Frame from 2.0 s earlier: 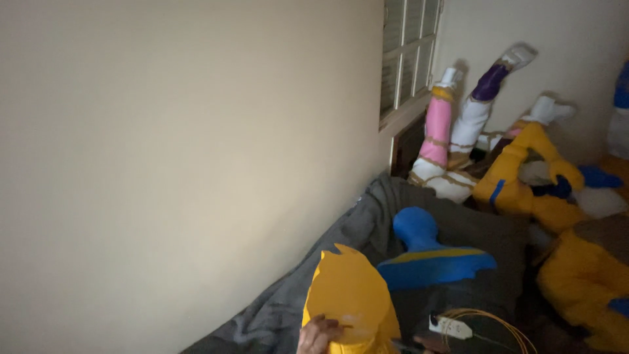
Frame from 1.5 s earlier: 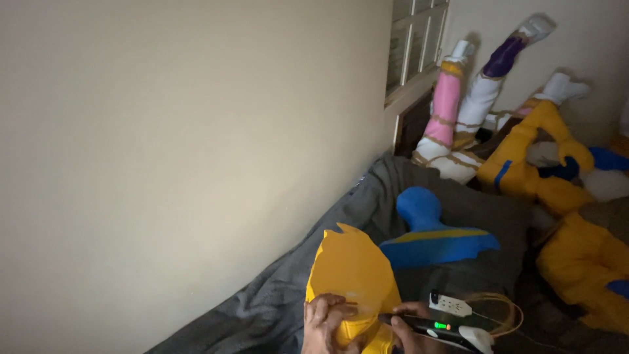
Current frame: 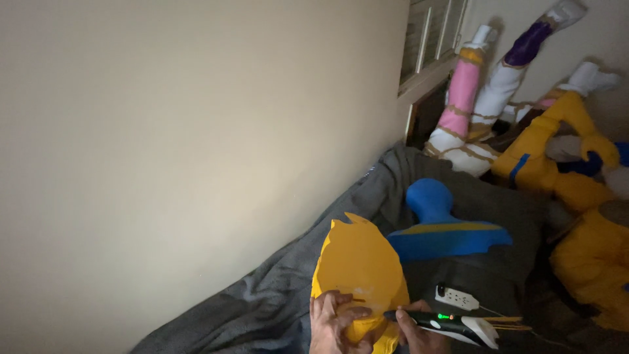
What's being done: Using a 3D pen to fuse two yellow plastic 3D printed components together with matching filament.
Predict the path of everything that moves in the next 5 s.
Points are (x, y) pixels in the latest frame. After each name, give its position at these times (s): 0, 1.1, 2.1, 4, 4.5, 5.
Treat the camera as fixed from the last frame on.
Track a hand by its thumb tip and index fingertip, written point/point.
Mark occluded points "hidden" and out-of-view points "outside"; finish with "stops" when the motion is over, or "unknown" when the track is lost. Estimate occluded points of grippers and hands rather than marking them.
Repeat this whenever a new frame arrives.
left hand: (365, 337)/(365, 312) (377, 323)/(363, 307) (373, 338)/(361, 308) unknown
right hand: (400, 312)/(401, 315) (398, 314)/(400, 314) (392, 318)/(395, 317) (414, 311)/(403, 297) (407, 311)/(399, 302) (401, 318)/(395, 310)

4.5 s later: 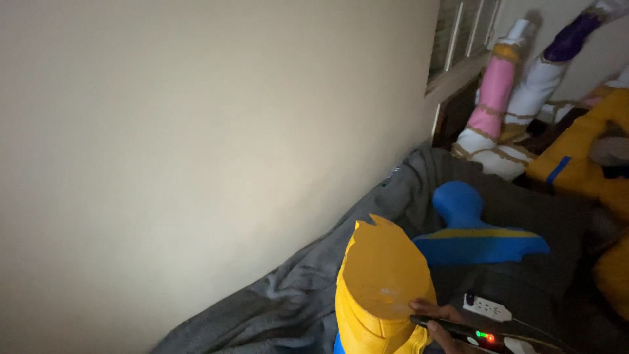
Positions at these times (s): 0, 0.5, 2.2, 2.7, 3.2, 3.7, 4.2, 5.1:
black and white 3D pen with yellow filament: (474, 337) (470, 346) hidden hidden hidden (460, 347) (465, 348) (465, 350)

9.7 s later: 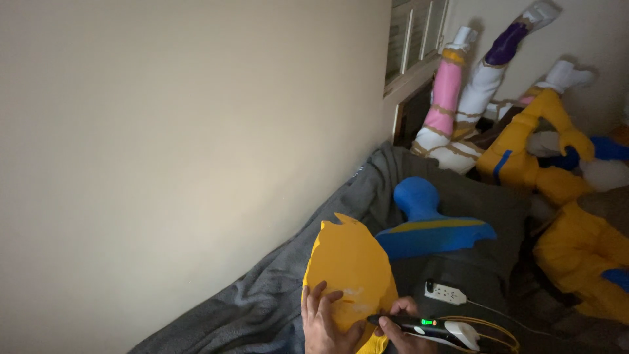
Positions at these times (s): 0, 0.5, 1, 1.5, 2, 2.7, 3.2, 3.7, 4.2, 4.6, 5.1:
left hand: (359, 326)/(337, 295) (359, 324)/(338, 294) (360, 326)/(338, 294) (358, 326)/(337, 295) (358, 328)/(338, 295) (360, 326)/(339, 295) (360, 326)/(343, 300) (360, 327)/(340, 297) (361, 325)/(341, 301) (359, 327)/(345, 309) (357, 319)/(345, 310)

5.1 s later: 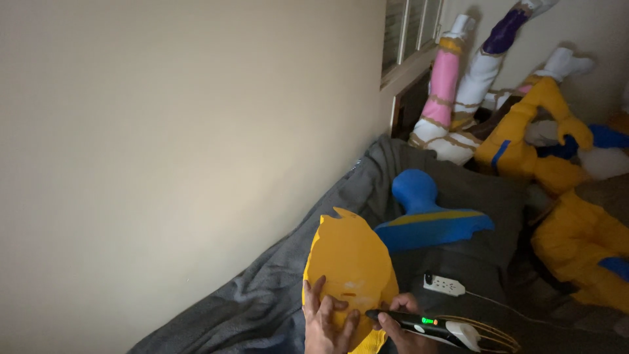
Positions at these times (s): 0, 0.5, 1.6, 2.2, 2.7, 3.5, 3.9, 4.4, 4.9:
black and white 3D pen with yellow filament: (423, 326) (427, 328) (432, 327) (429, 329) (429, 335) (425, 338) (431, 339) stops
left hand: (354, 315)/(342, 306) (352, 317)/(352, 308) (370, 349)/(371, 308) (363, 353)/(361, 304) (372, 345)/(368, 302) (376, 344)/(368, 304) (378, 345)/(369, 303) (376, 345)/(370, 305) (373, 351)/(363, 296)
right hand: (382, 315)/(392, 310) (388, 313)/(396, 310) (392, 312)/(399, 309) (390, 313)/(399, 310) (389, 317)/(398, 313) (386, 320)/(396, 317) (393, 318)/(403, 315) stops

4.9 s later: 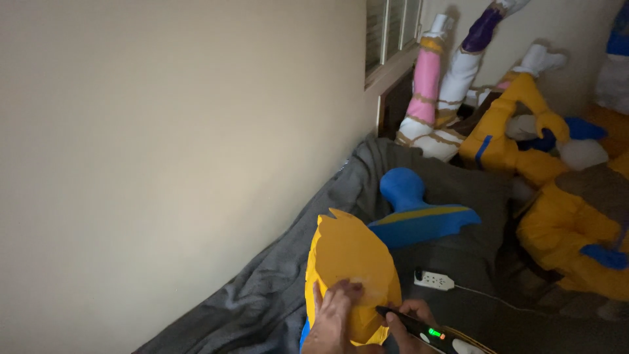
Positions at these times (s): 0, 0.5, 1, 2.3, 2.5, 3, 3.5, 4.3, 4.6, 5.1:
left hand: (373, 348)/(360, 294) (364, 340)/(351, 303) (366, 346)/(362, 309) (352, 343)/(373, 306) (352, 343)/(373, 305) (351, 345)/(373, 306) (360, 336)/(374, 305) (358, 338)/(377, 306) (362, 335)/(378, 305) (358, 341)/(377, 307)
right hand: (389, 313)/(401, 309) (390, 312)/(401, 310) (393, 312)/(397, 306) (382, 319)/(386, 314) (385, 320)/(386, 311) (393, 316)/(395, 312) (394, 311)/(397, 311) (396, 310)/(400, 312) stops

